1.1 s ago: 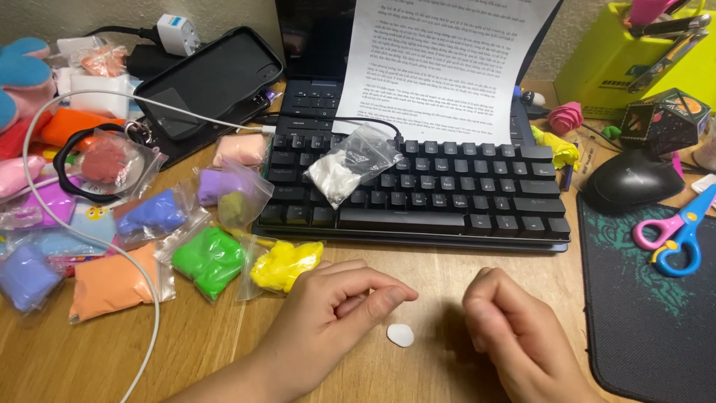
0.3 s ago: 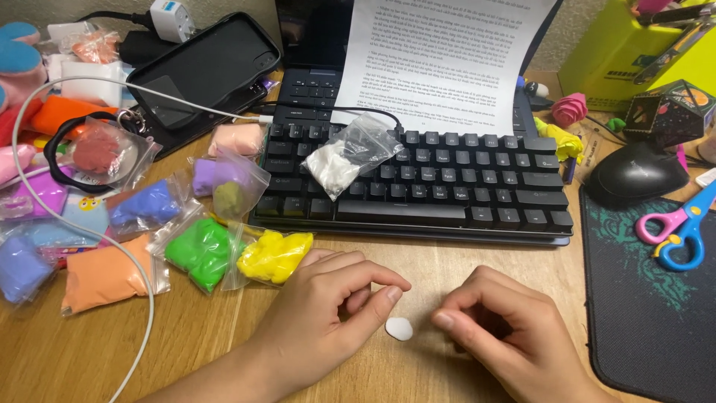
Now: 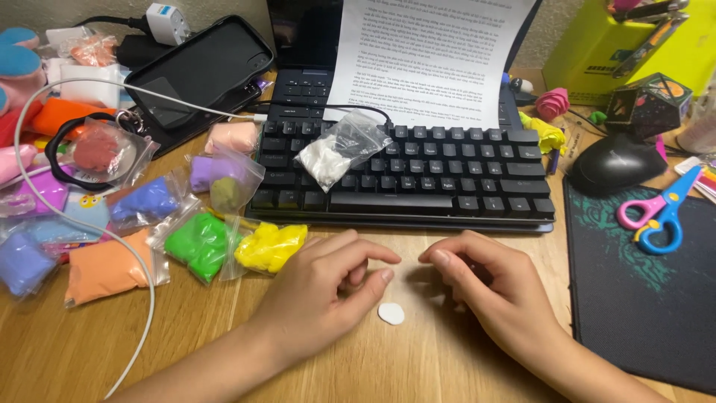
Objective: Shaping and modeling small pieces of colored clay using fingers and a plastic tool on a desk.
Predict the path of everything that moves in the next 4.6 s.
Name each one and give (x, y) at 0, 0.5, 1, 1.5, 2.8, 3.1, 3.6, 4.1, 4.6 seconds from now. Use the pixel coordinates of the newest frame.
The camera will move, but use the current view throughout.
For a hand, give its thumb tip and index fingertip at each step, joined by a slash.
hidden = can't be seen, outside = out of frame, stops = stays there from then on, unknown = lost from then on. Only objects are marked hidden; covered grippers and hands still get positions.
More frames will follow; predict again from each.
tiny yellow clay piece: hidden hidden hidden hidden hidden hidden hidden (415, 278) (408, 292)
left hand: (388, 275)/(396, 269) (385, 262)/(396, 253) (379, 264)/(387, 257) (379, 271)/(389, 264) (369, 239)/(381, 223) (370, 256)/(378, 237) (371, 258)/(378, 241) (364, 254)/(373, 240) (366, 273)/(376, 264)
right hand: (437, 258)/(424, 269) (432, 258)/(417, 251) (434, 266)/(425, 262) (431, 265)/(445, 294) (423, 246)/(415, 247) (419, 273)/(433, 269) (419, 272)/(434, 278) (412, 284)/(415, 282) (402, 302)/(405, 292)

